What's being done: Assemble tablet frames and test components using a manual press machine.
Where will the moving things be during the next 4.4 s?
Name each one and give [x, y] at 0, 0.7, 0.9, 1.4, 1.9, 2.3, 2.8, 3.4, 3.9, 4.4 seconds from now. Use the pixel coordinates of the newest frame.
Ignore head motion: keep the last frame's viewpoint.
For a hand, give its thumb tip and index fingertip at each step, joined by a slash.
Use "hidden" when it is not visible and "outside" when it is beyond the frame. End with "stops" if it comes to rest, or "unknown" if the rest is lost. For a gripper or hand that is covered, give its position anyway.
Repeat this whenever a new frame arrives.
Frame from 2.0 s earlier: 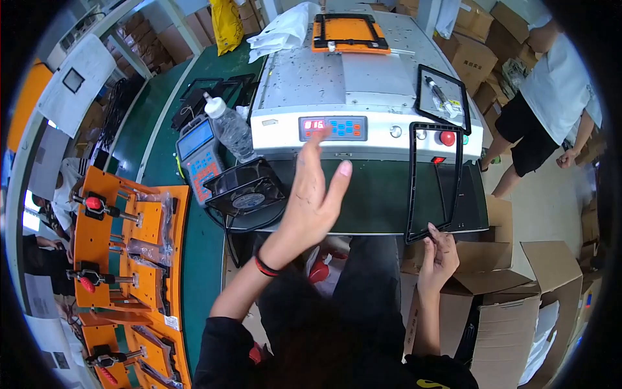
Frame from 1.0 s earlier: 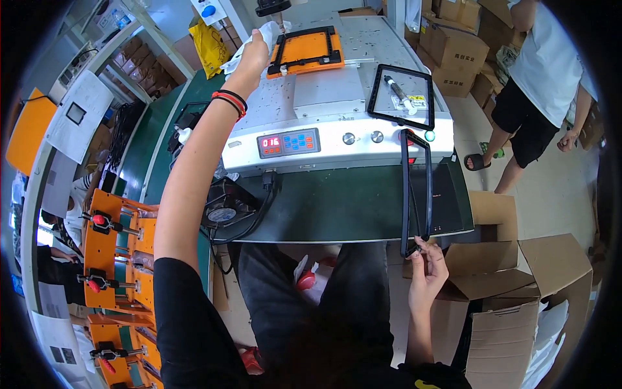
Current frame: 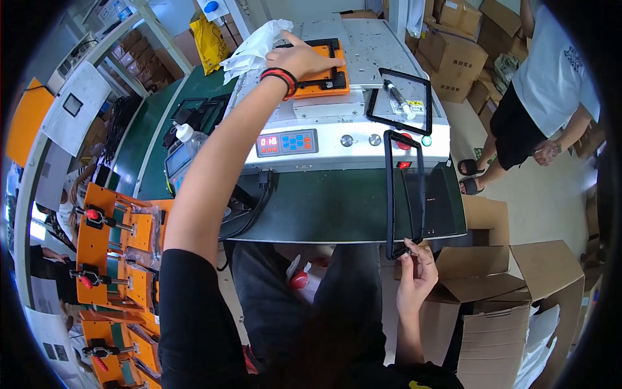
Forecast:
black plastic tablet frame: [404, 193] [308, 63] [303, 61] [301, 54] stops
black plastic tablet frame: [313, 64] [147, 245] [168, 283] [182, 275] [303, 250] [338, 272] [376, 289] [284, 262] [268, 259] [266, 252]
black tablet back panel: [435, 202] [435, 202] [435, 202] [435, 202] [435, 202] [435, 202] [435, 202] [425, 200] [433, 202] [273, 261]
left hand: [339, 67]/[281, 36] [135, 235]/[141, 207] [155, 282]/[146, 258] [169, 292]/[164, 248] [301, 273]/[294, 212] [349, 313]/[314, 234] [297, 294]/[408, 304] [295, 264]/[316, 249] [274, 267]/[304, 241] [281, 320]/[303, 235]
right hand: [403, 252]/[405, 244] [311, 82]/[314, 74] [301, 80]/[305, 72] [430, 172]/[439, 158] [423, 178]/[427, 148] [368, 286]/[366, 188] [438, 287]/[374, 201] [412, 226]/[455, 197] [441, 225]/[451, 204] [295, 319]/[312, 268]

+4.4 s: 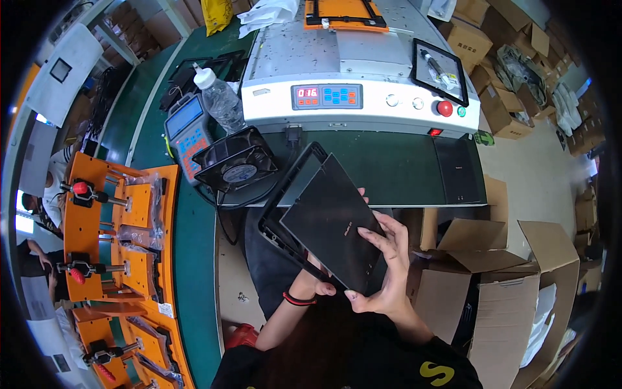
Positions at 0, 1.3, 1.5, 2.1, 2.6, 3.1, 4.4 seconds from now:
black plastic tablet frame: [316, 214] [325, 220] [326, 221] [308, 219] [247, 249] [195, 320] [193, 215]
black tablet back panel: [334, 224] [328, 222] [329, 223] [305, 219] [232, 257] [183, 335] [181, 221]
right hand: [345, 291]/[365, 232] [340, 286]/[357, 232] [340, 287]/[358, 233] [349, 291]/[342, 244] [297, 338]/[260, 291] [276, 371]/[234, 348] [251, 226]/[249, 236]

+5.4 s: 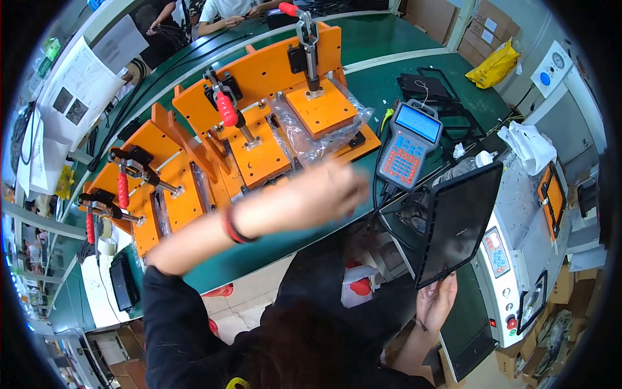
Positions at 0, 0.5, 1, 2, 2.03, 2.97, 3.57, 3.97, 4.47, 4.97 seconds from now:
black plastic tablet frame: [459, 224] [377, 252] [364, 247] [337, 161] [337, 157] hidden hidden hidden hidden hidden
black tablet back panel: [459, 224] [377, 252] [364, 247] [337, 161] [337, 157] hidden hidden hidden hidden hidden
assembled black tablet back cover: hidden [325, 134] [321, 138] [289, 228] [288, 230] [296, 236] [257, 250] [137, 303] [117, 294] [121, 289]
red-handled toggle clamp press: [290, 10] [290, 10] [290, 10] [290, 10] [290, 10] outside [316, 47] [335, 39] [333, 38] [325, 52]
left hand: [366, 179]/[360, 181] [332, 131]/[335, 128] [328, 138]/[339, 139] [279, 262]/[285, 266] [277, 264]/[284, 268] [281, 267]/[291, 264] [245, 281]/[240, 265] [141, 330]/[140, 322] [115, 313]/[119, 309] [117, 311]/[128, 318]
right hand: [450, 274]/[443, 258] [407, 302]/[394, 292] [394, 291]/[382, 290] [354, 174]/[345, 184] [352, 167]/[344, 177] outside [312, 41]/[332, 46] [335, 35]/[347, 38] [333, 33]/[346, 37] [319, 43]/[338, 48]

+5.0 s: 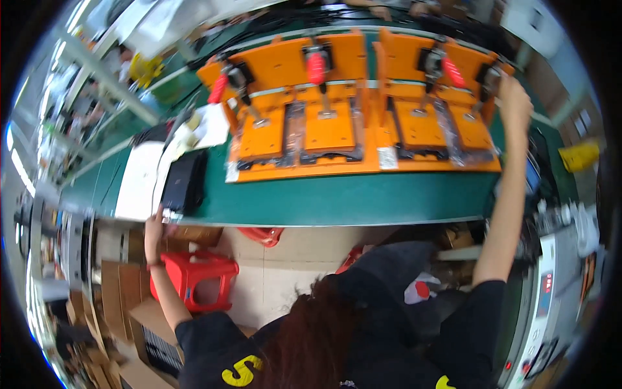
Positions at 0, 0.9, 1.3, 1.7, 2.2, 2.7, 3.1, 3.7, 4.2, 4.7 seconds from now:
black plastic tablet frame: hidden hidden hidden hidden hidden [504, 344] [514, 288] [511, 314] [507, 335] [508, 325]
left hand: [160, 204]/[168, 217] [433, 300]/[430, 299] [425, 280]/[423, 274] [420, 283]/[420, 278] [432, 296]/[434, 295] [512, 356]/[538, 305] [528, 270]/[534, 239] [518, 274]/[521, 270] [493, 285]/[493, 289] unknown
right hand: [501, 73]/[506, 84] outside outside outside unknown

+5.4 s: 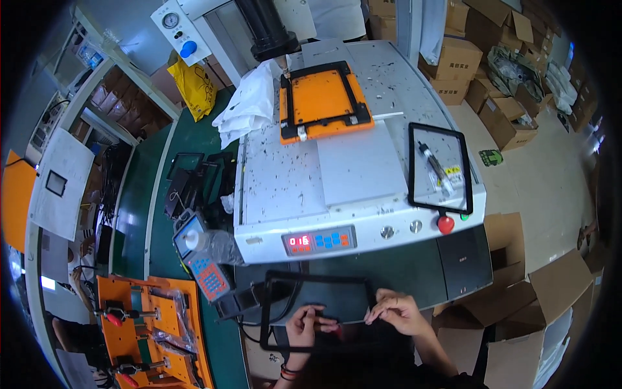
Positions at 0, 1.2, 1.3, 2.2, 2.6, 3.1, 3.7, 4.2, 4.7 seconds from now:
black plastic tablet frame: [320, 96] [320, 96] [320, 96] [330, 126] [178, 150] [169, 335] [182, 324] [221, 330] [306, 331]
black plastic tablet frame: [319, 313] [354, 348] [378, 344] [423, 312] [403, 158] [336, 132] [328, 134] [329, 128] [329, 128]
left hand: [309, 307]/[321, 309] [325, 325]/[323, 310] [313, 313]/[309, 296] [366, 126]/[287, 88] [150, 137]/[160, 95] [167, 373]/[146, 289] [179, 364]/[164, 277] [185, 376]/[208, 276] [284, 377]/[289, 273]
right hand: [376, 314]/[370, 316] [416, 319]/[406, 322] [438, 317]/[426, 324] [465, 330]/[452, 331] [446, 227]/[440, 214] [348, 166]/[349, 159] [345, 205]/[344, 172] [456, 249]/[464, 238] [457, 244]/[469, 223]

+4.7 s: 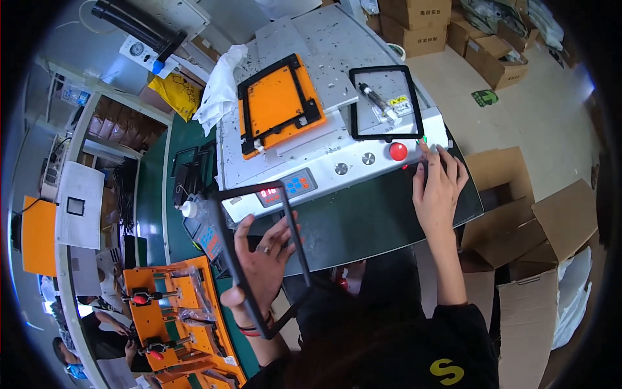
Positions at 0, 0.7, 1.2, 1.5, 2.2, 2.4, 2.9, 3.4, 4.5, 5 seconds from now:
black plastic tablet frame: [260, 255] [389, 247] [372, 241] [294, 243] [269, 253] [283, 250] [285, 268] [289, 267] [293, 258] hidden
black tablet back panel: [459, 194] [459, 194] [459, 194] [436, 188] [449, 183] [436, 218] [313, 253] [312, 252] [306, 248] [319, 263]
left hand: [236, 291]/[250, 213] [322, 301]/[310, 227] [343, 261]/[422, 235] [250, 281]/[347, 222] [248, 289]/[323, 219] [278, 298]/[330, 211] [286, 321]/[322, 224] [287, 290]/[325, 232] [264, 289]/[324, 220] unknown
right hand: [424, 171]/[429, 147] [444, 239]/[383, 152] [454, 195]/[340, 147] [415, 211]/[453, 174] [458, 216]/[473, 184] [424, 295]/[435, 226] [323, 313]/[332, 263] [320, 314]/[332, 264] [330, 306]/[314, 286] [308, 280]/[286, 251]

